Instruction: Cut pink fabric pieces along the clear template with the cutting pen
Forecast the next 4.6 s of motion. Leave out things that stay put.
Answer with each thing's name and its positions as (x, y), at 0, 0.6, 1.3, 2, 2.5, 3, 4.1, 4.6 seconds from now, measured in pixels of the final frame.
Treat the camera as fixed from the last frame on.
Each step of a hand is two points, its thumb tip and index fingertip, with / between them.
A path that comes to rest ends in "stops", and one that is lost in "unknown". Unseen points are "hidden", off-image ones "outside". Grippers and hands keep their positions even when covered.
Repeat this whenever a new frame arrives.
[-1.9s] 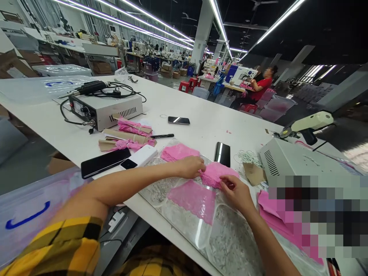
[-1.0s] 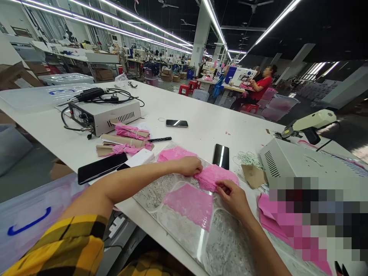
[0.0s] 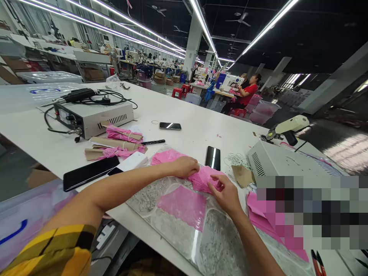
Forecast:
pink lace piece: (204, 177) (220, 176) (241, 247) (242, 250) (242, 250) (242, 250) hidden hidden
plain pink fabric piece: hidden hidden hidden (273, 210) (269, 208) (267, 207) (245, 251) (244, 251)
left hand: (198, 175)/(198, 172) (226, 187)/(213, 181) (214, 245)/(213, 244) (258, 208)/(256, 201) (256, 208)/(254, 201) (262, 205)/(260, 199) (227, 240)/(226, 246) (226, 241)/(221, 244)
right hand: (208, 182)/(208, 177) (224, 165)/(225, 169) outside (283, 235)/(278, 234) (285, 231)/(276, 221) (274, 220)/(272, 213) outside/(254, 269) outside/(263, 274)

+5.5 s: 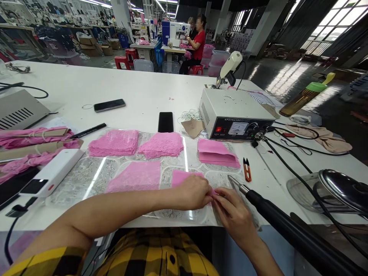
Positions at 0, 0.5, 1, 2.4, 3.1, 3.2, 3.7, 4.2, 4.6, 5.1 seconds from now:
plain pink fabric piece: (190, 179) (194, 181) (192, 180) (194, 191) stops
plain pink fabric piece: (137, 177) (137, 177) (137, 177) (138, 179) (141, 179) (145, 178) (136, 177) stops
left hand: (209, 198)/(206, 200) (204, 195)/(203, 203) (204, 195)/(201, 200) (133, 180)/(133, 184) (118, 186)/(126, 181) (127, 188)/(136, 180) (164, 199)/(175, 194) (176, 190)/(186, 182) (180, 190)/(185, 179) (181, 191)/(183, 179)
right hand: (218, 199)/(210, 195) (222, 201)/(218, 194) (221, 200)/(219, 194) (166, 176)/(169, 180) (158, 169)/(155, 171) (163, 171)/(160, 174) (222, 199)/(218, 194) (227, 208)/(218, 196) (227, 208)/(220, 199) (227, 208)/(220, 199)

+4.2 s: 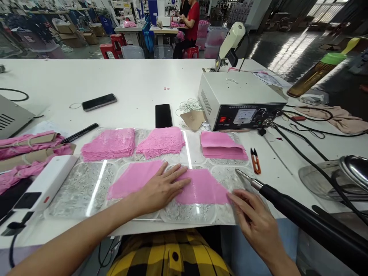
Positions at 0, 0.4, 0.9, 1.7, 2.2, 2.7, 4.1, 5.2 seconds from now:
black cutting pen: (313, 219) (313, 219) (313, 219) (313, 219) (313, 219) outside (334, 237) (329, 236)
left hand: (181, 189)/(191, 180) (186, 190)/(190, 177) (187, 191)/(188, 176) (186, 190)/(189, 178) (212, 210)/(223, 197) (214, 217)/(226, 198) (219, 222)/(226, 200) (219, 222)/(226, 199)
right hand: (238, 205)/(228, 194) (237, 205)/(229, 196) (238, 206)/(230, 196) (240, 205)/(232, 196) (259, 213)/(253, 205) (278, 211)/(306, 200) (367, 254)/(326, 218) (359, 248)/(337, 226)

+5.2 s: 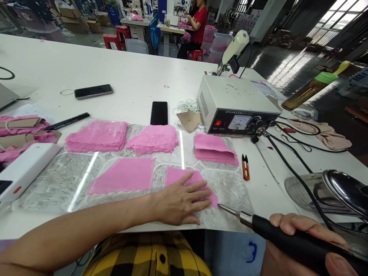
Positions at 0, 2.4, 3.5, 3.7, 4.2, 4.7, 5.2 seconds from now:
black cutting pen: (305, 248) (156, 234) (149, 227) (112, 223) (85, 211) (88, 209) (97, 206)
left hand: (202, 226)/(211, 203) (155, 198)/(171, 200) (130, 199)/(144, 188) (128, 203)/(142, 187) (125, 202)/(140, 189) stops
right hand: (331, 259)/(313, 237) (223, 216)/(213, 200) (219, 205)/(210, 194) (203, 204)/(197, 189) (186, 197)/(184, 186) (187, 198)/(183, 185) (189, 197)/(184, 183)

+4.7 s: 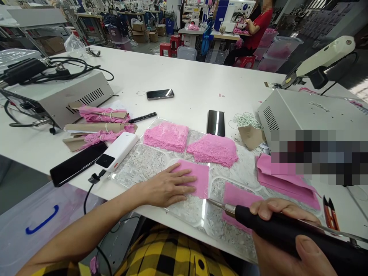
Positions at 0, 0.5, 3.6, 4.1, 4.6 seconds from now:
black cutting pen: (290, 234) (289, 230) (208, 194) (188, 188) (185, 186)
left hand: (186, 200)/(197, 192) (186, 201)/(196, 191) (145, 183)/(163, 184) (147, 183)/(164, 185) (150, 183)/(164, 185)
right hand: (298, 235)/(286, 216) (299, 234)/(288, 214) (221, 192)/(213, 178) (194, 185)/(189, 172) (190, 184)/(186, 173)

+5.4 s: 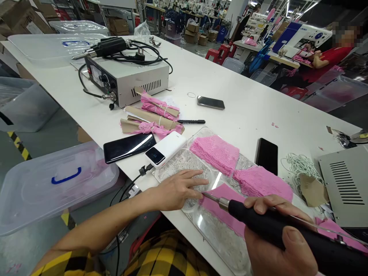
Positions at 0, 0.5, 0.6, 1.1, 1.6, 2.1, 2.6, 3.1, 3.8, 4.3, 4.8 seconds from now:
black cutting pen: (279, 231) (299, 236) (324, 243) (331, 229) (322, 224) (332, 228) outside outside outside outside outside
left hand: (185, 191)/(201, 200) (185, 190)/(201, 198) (189, 191)/(205, 196) (219, 207)/(224, 200) (219, 207)/(223, 199) (217, 207)/(223, 199) (243, 221)/(242, 216) (253, 237)/(256, 214) (253, 237)/(256, 216) (253, 237)/(256, 216) (258, 253)/(258, 231)
right hand: (286, 227)/(276, 211) (297, 226)/(288, 212) (321, 230)/(312, 215) (320, 214)/(316, 205) (311, 209)/(309, 200) (317, 207)/(317, 202) outside outside outside outside outside

